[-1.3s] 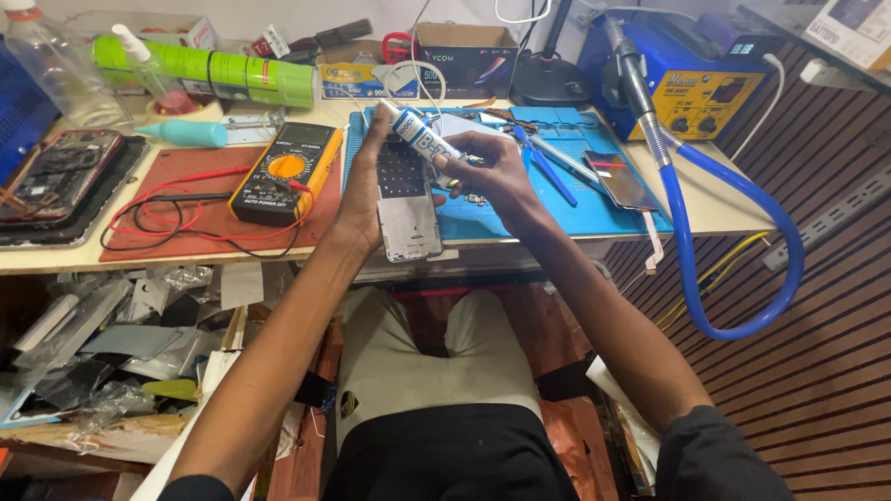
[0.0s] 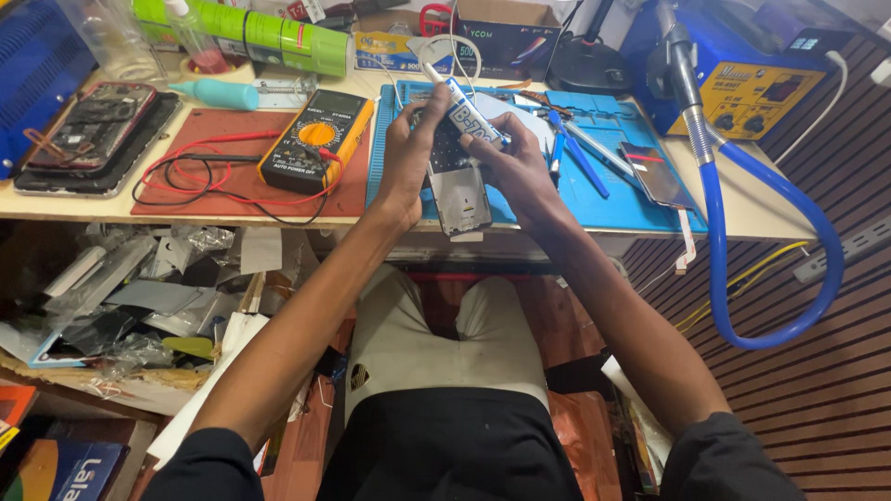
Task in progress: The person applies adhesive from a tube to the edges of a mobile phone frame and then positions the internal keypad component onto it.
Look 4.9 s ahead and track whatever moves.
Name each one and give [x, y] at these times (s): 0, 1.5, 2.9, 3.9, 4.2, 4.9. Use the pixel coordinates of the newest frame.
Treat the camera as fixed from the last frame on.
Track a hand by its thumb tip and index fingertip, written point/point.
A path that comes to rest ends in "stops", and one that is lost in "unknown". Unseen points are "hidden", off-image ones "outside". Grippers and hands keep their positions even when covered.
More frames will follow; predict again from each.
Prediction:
silver and black phone frame: [455, 178] [471, 162] [453, 176] [439, 176] stops
blue and white adhesive tube: [472, 121] [493, 107] [484, 131] [502, 111] [493, 119] [493, 111]
small white tube cap: [432, 74] [460, 59] [434, 115] [443, 103] [443, 99] [394, 121]
left hand: [435, 91]/[444, 105] outside [406, 101]/[462, 102] [416, 95]/[445, 105] [442, 107]/[451, 98] [424, 98]/[437, 92]
right hand: [467, 139]/[479, 136] [491, 131]/[500, 128] [489, 142]/[496, 125] [516, 117]/[505, 99] [513, 115]/[482, 112] [498, 115]/[502, 98]

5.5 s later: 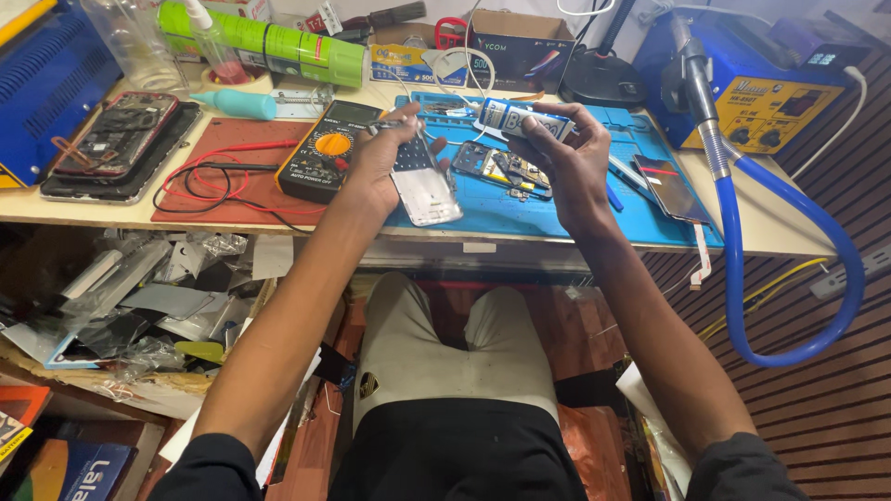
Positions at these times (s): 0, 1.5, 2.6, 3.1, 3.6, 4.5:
silver and black phone frame: [418, 173] [399, 148] [467, 177] stops
blue and white adhesive tube: [525, 121] [517, 119] [502, 133] [503, 132] [501, 133] [507, 128]
left hand: [414, 119]/[416, 107] [341, 83]/[376, 89] [412, 117]/[458, 106] stops
right hand: [528, 121]/[531, 109] [544, 117]/[532, 104] [502, 137]/[505, 110] [500, 139]/[507, 108] [498, 142]/[505, 107] [504, 137]/[510, 106]

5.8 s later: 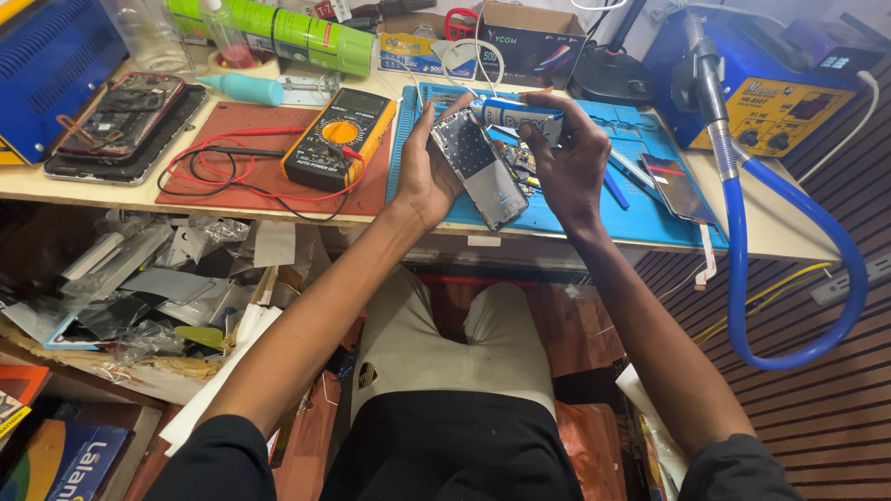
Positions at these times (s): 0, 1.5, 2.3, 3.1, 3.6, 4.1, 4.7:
silver and black phone frame: [479, 168] [498, 135] [479, 119] stops
blue and white adhesive tube: [522, 121] [591, 86] [494, 126] stops
left hand: [426, 102]/[471, 95] [413, 102]/[493, 92] [388, 81]/[476, 71] stops
right hand: [518, 129]/[528, 98] [611, 88]/[627, 70] [499, 136]/[505, 99] [495, 142]/[503, 104] stops

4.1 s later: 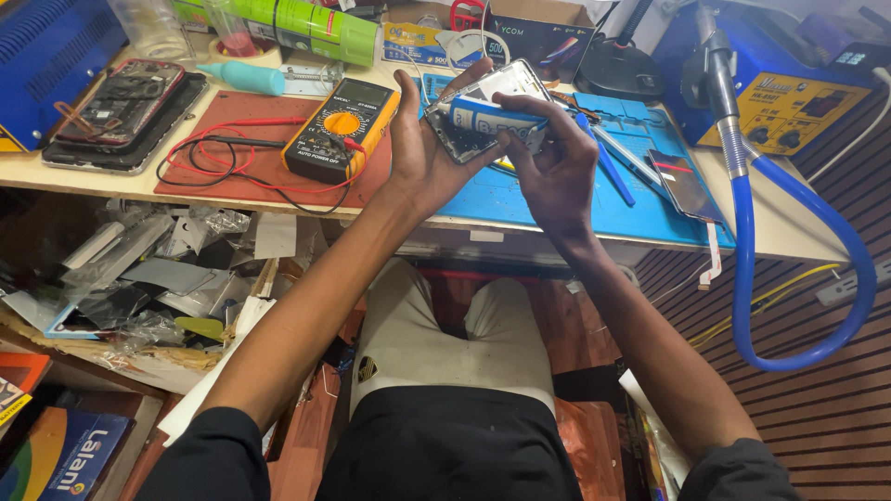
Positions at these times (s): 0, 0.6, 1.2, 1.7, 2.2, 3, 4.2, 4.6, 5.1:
silver and black phone frame: [487, 110] [488, 110] [487, 111] [486, 113] [478, 125] stops
left hand: [390, 69]/[484, 60] [391, 67]/[486, 59] [391, 69]/[485, 61] [393, 73]/[482, 65] [394, 86]/[477, 79] stops

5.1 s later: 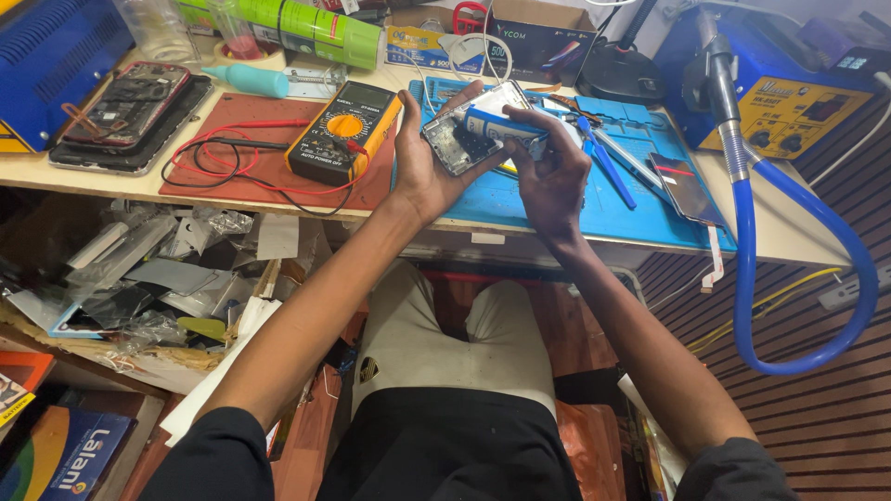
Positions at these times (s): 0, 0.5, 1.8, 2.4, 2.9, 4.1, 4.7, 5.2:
blue and white adhesive tube: [504, 129] [505, 128] [511, 130] [516, 128] [516, 128] [524, 126] stops
right hand: [505, 142]/[513, 107] [507, 145]/[515, 110] [515, 146]/[522, 115] [518, 144]/[528, 111] [516, 144]/[526, 111] [521, 137]/[532, 105] stops

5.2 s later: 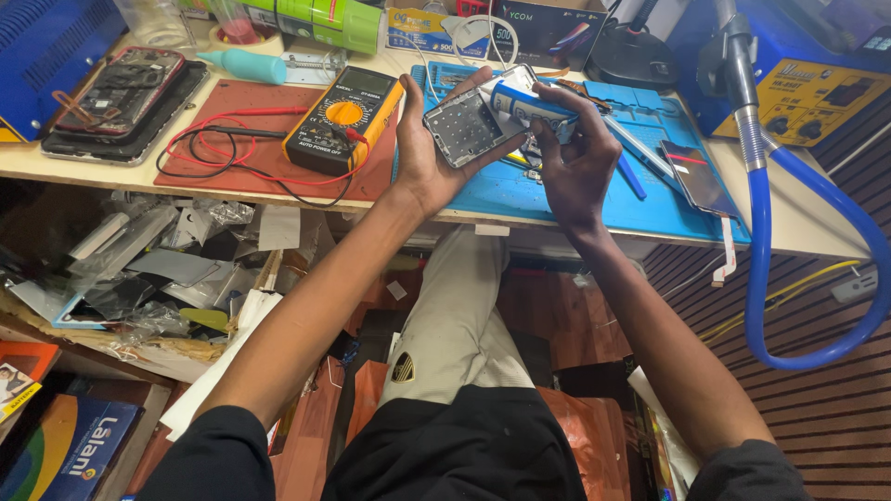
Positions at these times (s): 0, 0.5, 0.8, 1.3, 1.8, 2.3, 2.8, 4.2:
blue and white adhesive tube: [532, 110] [530, 110] [530, 110] [537, 106] [539, 105] [540, 104] [544, 104] [553, 102]
right hand: [533, 126]/[545, 88] [530, 126]/[540, 89] [529, 127]/[539, 90] [537, 120]/[548, 84] [536, 119]/[550, 83] [539, 118]/[551, 84] [542, 119]/[556, 84] [549, 114]/[566, 81]

